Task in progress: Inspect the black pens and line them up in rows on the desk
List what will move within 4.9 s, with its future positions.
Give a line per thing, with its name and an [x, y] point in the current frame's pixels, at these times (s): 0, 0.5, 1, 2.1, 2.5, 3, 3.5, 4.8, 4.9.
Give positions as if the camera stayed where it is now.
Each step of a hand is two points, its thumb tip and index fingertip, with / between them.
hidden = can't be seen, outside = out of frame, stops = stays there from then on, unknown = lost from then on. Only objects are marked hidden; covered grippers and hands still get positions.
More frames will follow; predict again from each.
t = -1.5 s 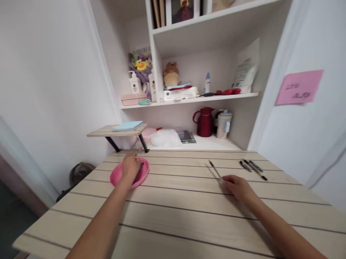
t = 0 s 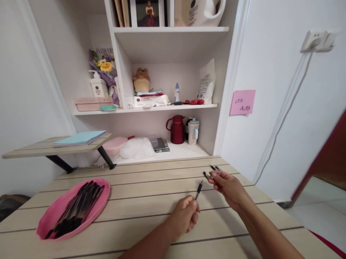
right hand: [211, 173]/[210, 175] [205, 176]/[206, 172] [207, 176]/[201, 172] [206, 185]/[204, 184] [206, 185]/[201, 182] [204, 186]/[201, 186] [205, 186]/[204, 187] [204, 178]/[204, 178] [203, 177]/[203, 178]

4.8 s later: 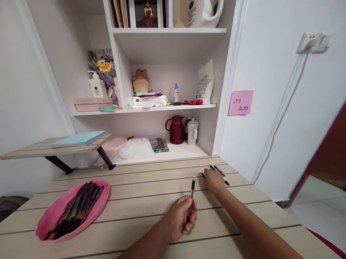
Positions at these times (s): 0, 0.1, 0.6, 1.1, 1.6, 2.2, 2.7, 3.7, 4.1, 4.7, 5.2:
black pen: [192, 191] [193, 191] [198, 195] [198, 196] [197, 198] [195, 198] [173, 177] hidden hidden hidden hidden
black pen: [220, 175] [220, 175] [220, 175] [220, 175] [220, 175] [220, 175] [220, 175] [220, 175] [220, 175] [218, 174] [186, 188]
black and clear pen cap: [204, 175] [202, 173] [210, 171] [203, 178] [200, 187] [197, 188] [176, 169] hidden hidden hidden hidden
left hand: [191, 197]/[195, 208] [191, 198]/[195, 208] [197, 202]/[199, 213] [196, 201]/[200, 213] [196, 201]/[200, 213] [196, 202]/[199, 210] [175, 181]/[174, 182] [79, 199]/[77, 201] [92, 193]/[80, 201] [161, 197]/[162, 191] [187, 181]/[190, 188]
right hand: [203, 177]/[203, 177] [202, 176]/[202, 178] [209, 173]/[208, 163] [203, 178]/[199, 173] [200, 182]/[197, 182] [196, 184]/[194, 184] [202, 182]/[201, 190] [199, 195]/[199, 195] [199, 194]/[198, 195] [223, 181]/[225, 184] [206, 185]/[208, 189]

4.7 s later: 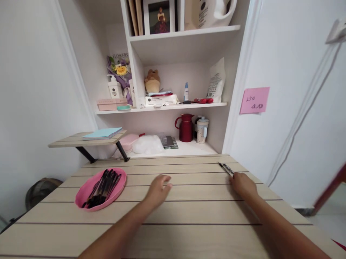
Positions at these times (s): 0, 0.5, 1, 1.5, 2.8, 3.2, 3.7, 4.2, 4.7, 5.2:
black pen: [227, 170] [194, 180] [201, 175] [211, 183] [211, 184] [212, 185] stops
left hand: [171, 185]/[172, 180] [195, 174]/[198, 180] [202, 178]/[206, 186] [211, 189]/[214, 196] [211, 190]/[214, 197] [212, 191]/[214, 197] [212, 190]/[214, 197] [214, 187]/[216, 196] [217, 189]/[218, 197] [217, 189]/[218, 198]
right hand: [232, 178]/[234, 180] [214, 178]/[216, 183] [236, 174]/[235, 169] [220, 166]/[221, 167] [217, 173]/[214, 174] [217, 174]/[216, 176] [217, 174]/[218, 179] [219, 174]/[214, 171] [220, 174]/[218, 175] [220, 174]/[216, 173]

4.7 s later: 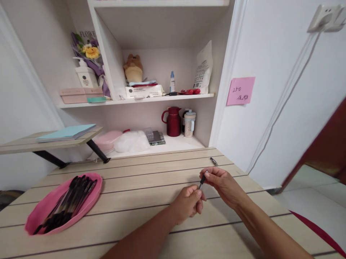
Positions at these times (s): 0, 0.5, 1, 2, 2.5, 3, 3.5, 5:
black pen: [200, 186] [200, 184] [201, 185] [196, 181] [194, 179] [198, 182] [200, 184] [201, 182]
black and clear pen cap: [214, 161] [214, 161] [214, 161] [214, 161] [206, 160] [213, 162] [209, 166] [207, 172]
left hand: [203, 191]/[204, 200] [202, 191]/[204, 200] [203, 191]/[204, 200] [198, 187]/[200, 196] [194, 184]/[197, 194] [198, 187]/[201, 198] [201, 189]/[203, 200] [199, 189]/[200, 196]
right hand: [206, 174]/[204, 175] [206, 174]/[202, 173] [205, 176]/[204, 177] [216, 158]/[212, 162] [206, 163]/[208, 167] [212, 164]/[210, 159] [208, 168]/[206, 164] [204, 172]/[203, 180]

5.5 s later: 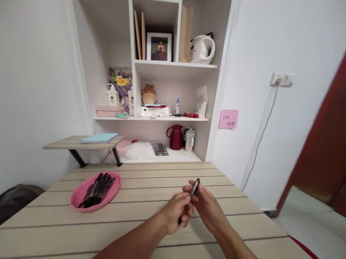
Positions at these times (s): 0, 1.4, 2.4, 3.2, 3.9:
black pen: [190, 198] [118, 190] [102, 180] hidden hidden
black and clear pen cap: [195, 186] [122, 180] hidden hidden hidden
left hand: [191, 197]/[194, 201] [122, 195]/[122, 196] [101, 184]/[100, 185] [110, 240]/[111, 246] [142, 162]/[140, 146]
right hand: [200, 185]/[191, 184] [187, 211]/[184, 211] [192, 214]/[189, 218] [181, 232]/[179, 237] [188, 158]/[198, 144]

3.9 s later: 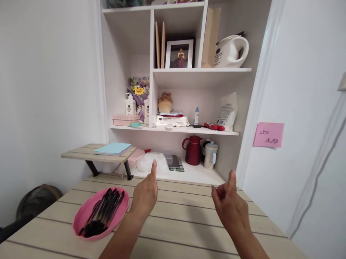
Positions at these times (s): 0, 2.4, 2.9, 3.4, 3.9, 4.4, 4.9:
pink plastic bowl: [102, 213] [104, 213] [110, 214] [120, 217] [125, 220] [132, 222] [135, 222]
bunch of black pens: [103, 212] [106, 211] [110, 214] [121, 216] [127, 219] [132, 220] [134, 220]
left hand: [154, 184]/[153, 164] [86, 206]/[97, 199] [97, 201]/[108, 196] [113, 199]/[119, 195] [112, 206]/[119, 200] [114, 214]/[118, 210] [134, 215]/[130, 202]

